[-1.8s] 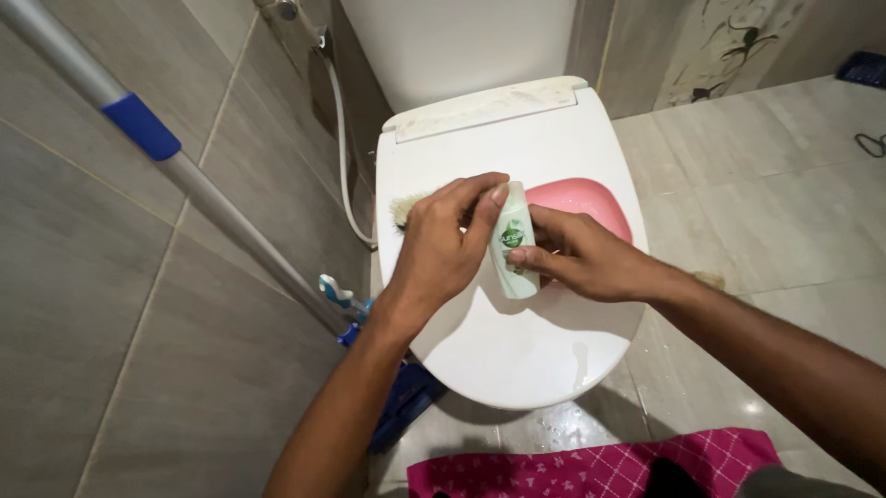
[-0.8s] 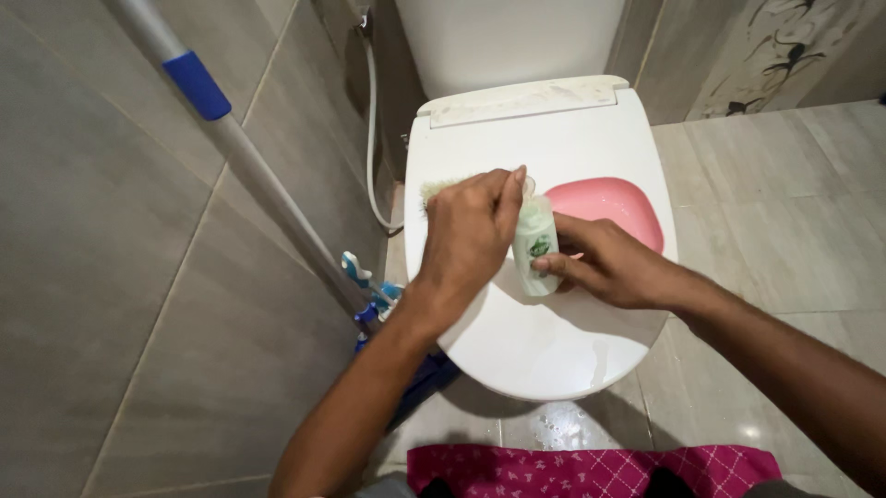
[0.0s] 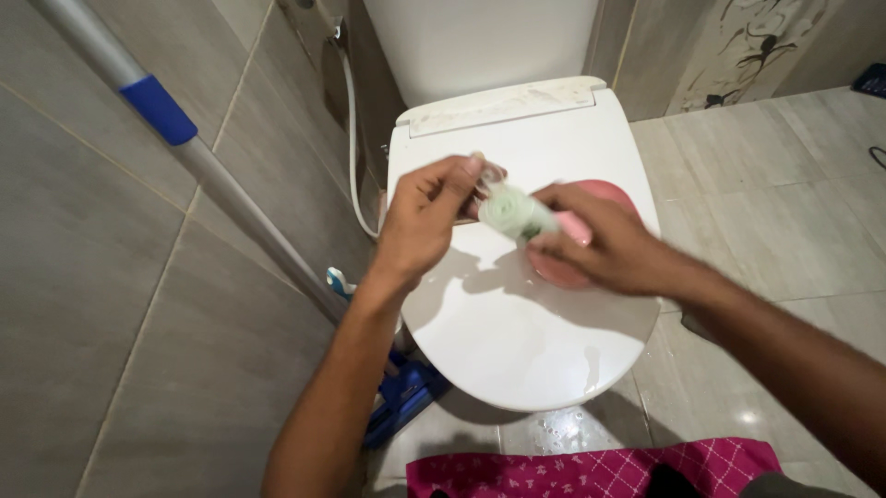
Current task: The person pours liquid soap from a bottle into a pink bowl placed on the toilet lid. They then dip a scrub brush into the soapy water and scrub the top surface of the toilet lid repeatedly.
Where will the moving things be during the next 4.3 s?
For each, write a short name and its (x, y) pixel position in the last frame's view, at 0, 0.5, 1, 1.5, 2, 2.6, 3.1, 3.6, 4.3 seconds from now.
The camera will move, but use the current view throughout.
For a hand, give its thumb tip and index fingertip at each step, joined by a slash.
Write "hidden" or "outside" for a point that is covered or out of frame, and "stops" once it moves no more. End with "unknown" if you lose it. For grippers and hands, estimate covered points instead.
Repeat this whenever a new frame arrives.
pale green soap bottle: (523, 217) (614, 169) (623, 158) (597, 177) (599, 174) (575, 219) (572, 224) (576, 208) (617, 165)
left hand: (473, 161)/(503, 178) (522, 189)/(526, 193) (548, 219)/(551, 206) (534, 225)/(534, 217) (531, 215)/(530, 210) (524, 220)/(513, 208) (524, 228)/(514, 213) stops
right hand: (531, 247)/(521, 215) (628, 176)/(619, 127) (626, 170)/(631, 108) (601, 193)/(595, 139) (598, 195)/(604, 140) (573, 240)/(576, 199) (572, 242)/(572, 205) (573, 230)/(574, 183) (608, 185)/(627, 131)

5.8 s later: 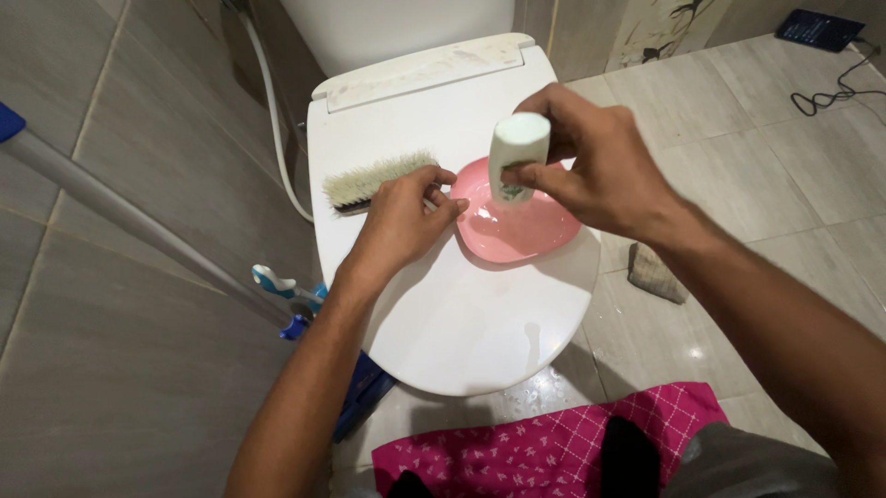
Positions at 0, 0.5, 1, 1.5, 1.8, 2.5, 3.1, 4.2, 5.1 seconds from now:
pale green soap bottle: (516, 158) (515, 156) (523, 146) (550, 115) (550, 107) (507, 111) (465, 154) (456, 178) (467, 181)
left hand: (463, 205)/(451, 184) (463, 207)/(448, 183) (464, 206)/(449, 183) (461, 201)/(446, 178) (458, 167)/(450, 148) (422, 141)/(430, 144) (382, 138)/(380, 128) (442, 170)/(433, 114) (456, 172)/(448, 119)
right hand: (512, 175)/(518, 125) (511, 182)/(519, 125) (511, 167)/(527, 106) (543, 125)/(573, 74) (565, 87)/(582, 43) (521, 96)/(539, 62) (478, 167)/(480, 149) (456, 192)/(453, 108) (472, 188)/(464, 116)

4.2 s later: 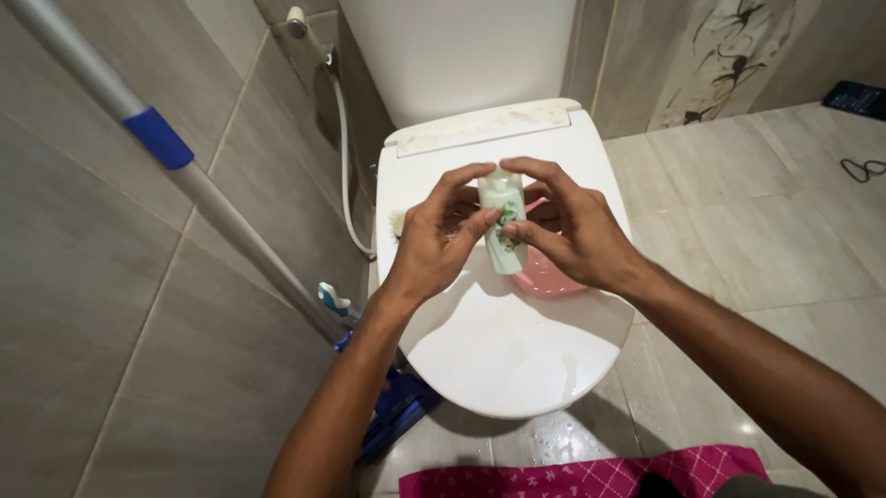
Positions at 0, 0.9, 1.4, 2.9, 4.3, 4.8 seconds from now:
pale green soap bottle: (504, 221) (514, 223) (573, 179) (626, 286) (649, 303) (649, 303)
crumpled beige rag: (692, 324) (692, 324) (692, 324) (692, 324) (715, 324) (714, 338)
left hand: (495, 213)/(490, 167) (507, 215)/(503, 172) (573, 178)/(543, 122) (632, 291)/(622, 277) (700, 331)/(690, 329) (702, 326)/(687, 317)
right hand: (505, 232)/(507, 163) (520, 229)/(517, 170) (587, 194)/(603, 119) (634, 281)/(638, 271) (712, 340)/(719, 335) (723, 343)/(731, 326)

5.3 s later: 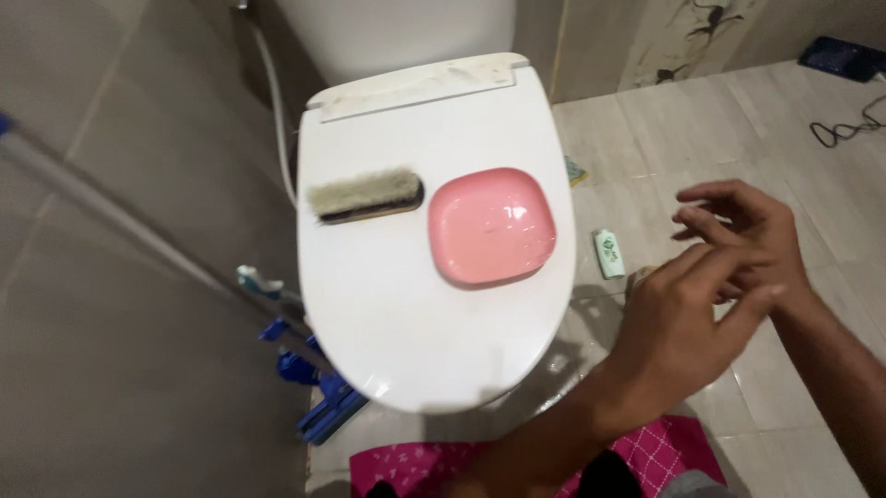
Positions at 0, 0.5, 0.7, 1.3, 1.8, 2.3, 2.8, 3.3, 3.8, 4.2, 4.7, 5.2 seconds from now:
wooden scrub brush: (367, 196) (367, 196) (367, 196) (314, 222) (292, 210) (304, 140) (347, 127) (357, 141) (419, 170) (452, 217) (429, 244) (419, 253)
pink plastic bowl: (491, 227) (491, 227) (491, 227) (491, 227) (491, 227) (491, 227) (491, 227) (491, 227) (491, 227) (424, 246) (400, 252) (403, 254)
left hand: (775, 292)/(753, 266) (401, 160)/(391, 122) (289, 201)/(270, 166) (291, 273)/(253, 223) (268, 267)/(252, 246) (275, 196)/(280, 192) (320, 211)/(317, 181) (344, 256)/(320, 198) (338, 253)/(303, 209) (341, 261)/(341, 225) (315, 268)/(326, 242) (314, 268)/(329, 242)
right hand: (685, 212)/(686, 196) (459, 216)/(453, 183) (377, 232)/(356, 178) (334, 229)/(317, 164) (336, 232)/(314, 169) (316, 206)/(318, 135) (314, 174)/(320, 133) (312, 193)/(303, 127) (380, 221)/(356, 141) (433, 264)/(408, 206) (414, 291)/(385, 243) (395, 294)/(362, 251)

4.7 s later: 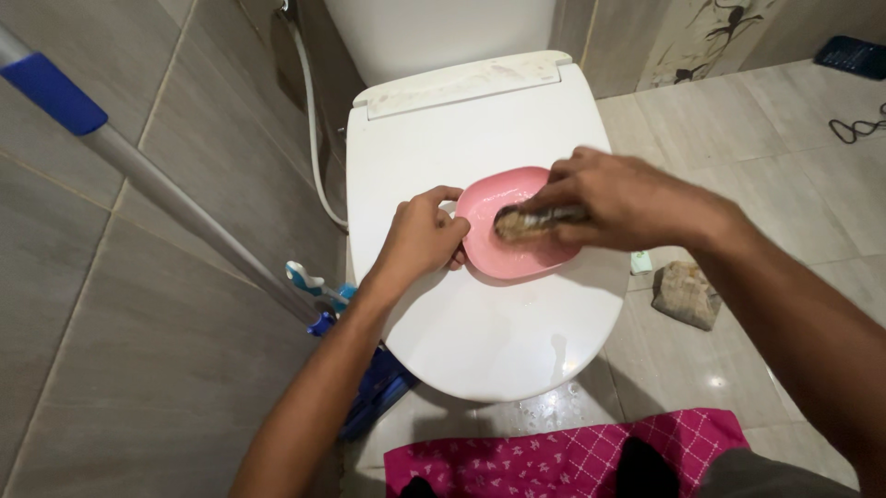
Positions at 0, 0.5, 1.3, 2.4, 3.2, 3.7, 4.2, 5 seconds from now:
wooden scrub brush: (543, 221) (534, 227) (527, 221) (476, 233) (530, 201) (570, 202) (571, 208) (498, 117)
pink plastic bowl: (522, 223) (520, 225) (510, 228) (462, 227) (520, 212) (559, 213) (559, 215) (553, 204)
left hand: (461, 221)/(465, 203) (460, 221)/(467, 203) (454, 221)/(462, 202) (405, 218)/(416, 197) (456, 206)/(468, 189) (495, 204)/(503, 186) (495, 204)/(505, 187) (380, 166)/(358, 139)
right hand: (551, 248)/(525, 207) (538, 247)/(507, 210) (539, 242)/(519, 203) (489, 254)/(457, 212) (541, 229)/(524, 187) (580, 230)/(565, 186) (584, 228)/(569, 187) (503, 132)/(493, 88)

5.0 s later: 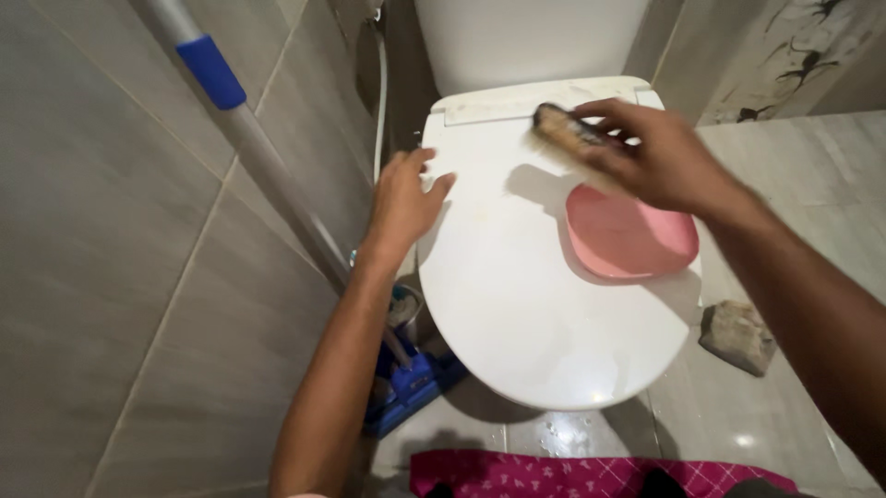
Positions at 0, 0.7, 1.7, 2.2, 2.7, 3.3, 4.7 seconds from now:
wooden scrub brush: (579, 144) (475, 125) (513, 102) (489, 126) (468, 133) (560, 115) (631, 104)
left hand: (452, 180)/(433, 153) (432, 195)/(422, 172) (451, 205)/(424, 175) (454, 205)/(426, 174) (452, 202)/(425, 172) (495, 198)/(486, 167) (523, 198)/(512, 164)
right hand: (583, 158)/(576, 117) (464, 144)/(467, 118) (502, 117)/(504, 95) (489, 150)/(479, 119) (462, 155)/(457, 127) (570, 137)/(554, 104) (628, 122)/(630, 93)

